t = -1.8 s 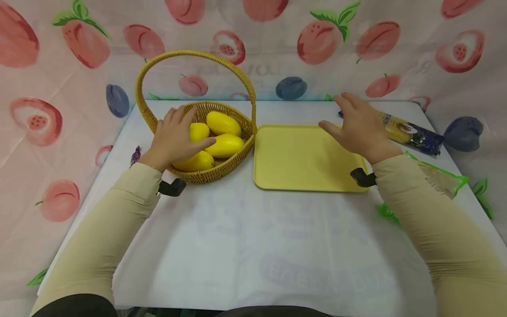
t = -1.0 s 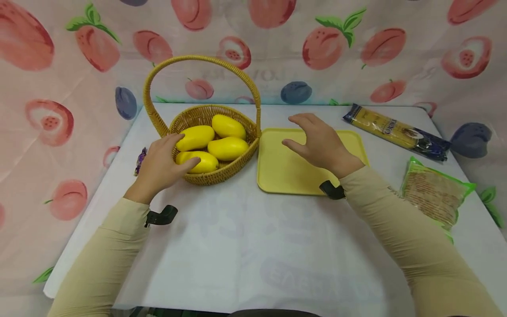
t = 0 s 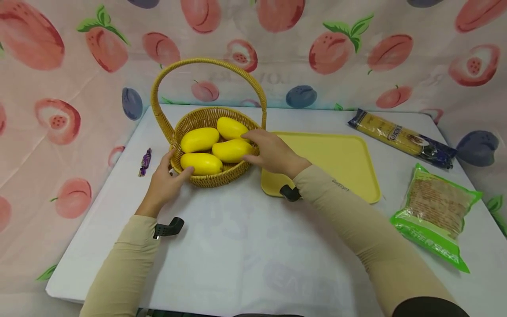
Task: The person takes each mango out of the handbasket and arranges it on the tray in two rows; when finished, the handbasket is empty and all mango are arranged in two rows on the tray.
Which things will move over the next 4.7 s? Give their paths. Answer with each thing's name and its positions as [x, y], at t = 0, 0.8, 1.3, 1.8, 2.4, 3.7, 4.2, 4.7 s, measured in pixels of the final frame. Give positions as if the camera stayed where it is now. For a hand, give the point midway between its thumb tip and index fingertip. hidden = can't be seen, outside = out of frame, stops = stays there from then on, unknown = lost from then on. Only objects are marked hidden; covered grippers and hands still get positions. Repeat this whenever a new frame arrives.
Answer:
yellow mango: [232, 151] [229, 151] [229, 151] [228, 149] [225, 144] [252, 148] [269, 148] [280, 146]
right hand: [243, 148] [230, 148] [229, 148] [229, 148] [228, 142] [258, 147] [275, 148] [286, 147]

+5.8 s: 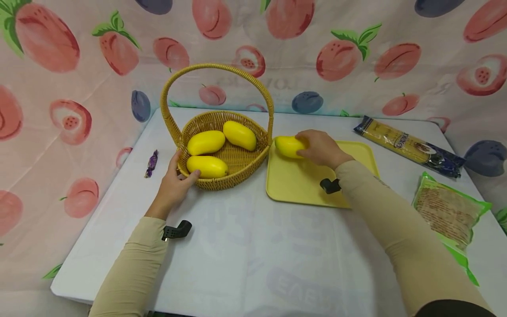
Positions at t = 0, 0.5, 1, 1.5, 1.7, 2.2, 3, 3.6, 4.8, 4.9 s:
right hand: [297, 145] [294, 143] [293, 141] [294, 139] [291, 140] [270, 153] [223, 159] [211, 163] [214, 162] [216, 161]

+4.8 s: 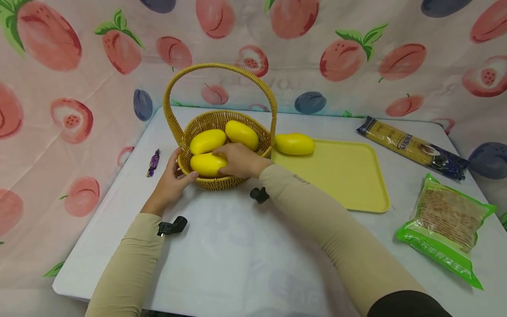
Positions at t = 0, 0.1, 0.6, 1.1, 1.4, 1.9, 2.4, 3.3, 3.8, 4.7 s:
yellow mango: [210, 165] [211, 163] [227, 150] [244, 144] [256, 147] [271, 152] [287, 161] [295, 182] [294, 186] [294, 189]
right hand: [216, 162] [218, 161] [235, 149] [253, 143] [265, 145] [281, 152] [295, 161] [303, 180] [302, 184] [302, 187]

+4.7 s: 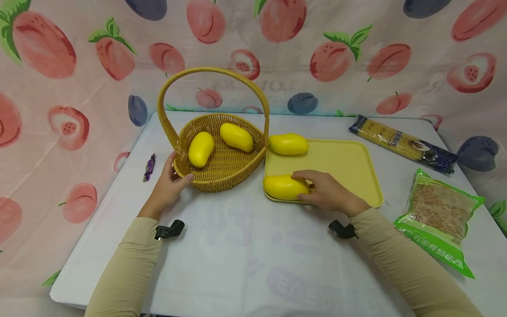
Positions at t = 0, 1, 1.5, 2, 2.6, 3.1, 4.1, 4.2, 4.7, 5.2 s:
yellow mango: [286, 187] [266, 186] stops
yellow mango: [236, 137] [236, 137] [236, 137] [231, 136] [228, 135] [228, 134] [225, 138] [224, 139] [222, 147] [225, 146]
right hand: [296, 186] [280, 165] [245, 152] [229, 143] [229, 140] [230, 138] [229, 141] [228, 142] [227, 147] [231, 145]

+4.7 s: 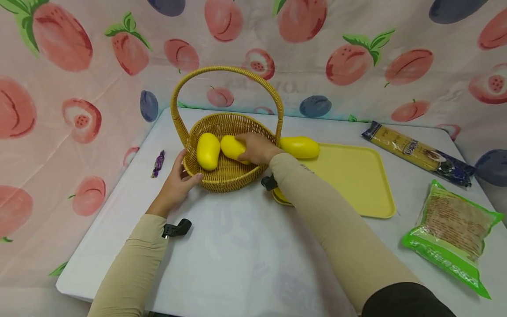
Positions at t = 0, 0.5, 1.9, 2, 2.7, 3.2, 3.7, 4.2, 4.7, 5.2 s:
yellow mango: [234, 148] [238, 147] [251, 153] [254, 154] [289, 160] [319, 162] [343, 161] [359, 160] [367, 159] [367, 155]
right hand: [237, 147] [242, 146] [257, 152] [261, 153] [297, 161] [328, 162] [349, 161] [363, 159] [374, 159] [374, 153]

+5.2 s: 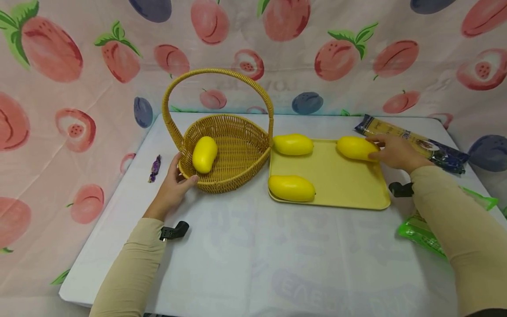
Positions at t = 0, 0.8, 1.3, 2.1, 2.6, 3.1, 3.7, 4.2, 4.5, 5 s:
right hand: [367, 147] [366, 142] [363, 136] [297, 150] [248, 157] [223, 160] [207, 163] [205, 161] [205, 161] [200, 162]

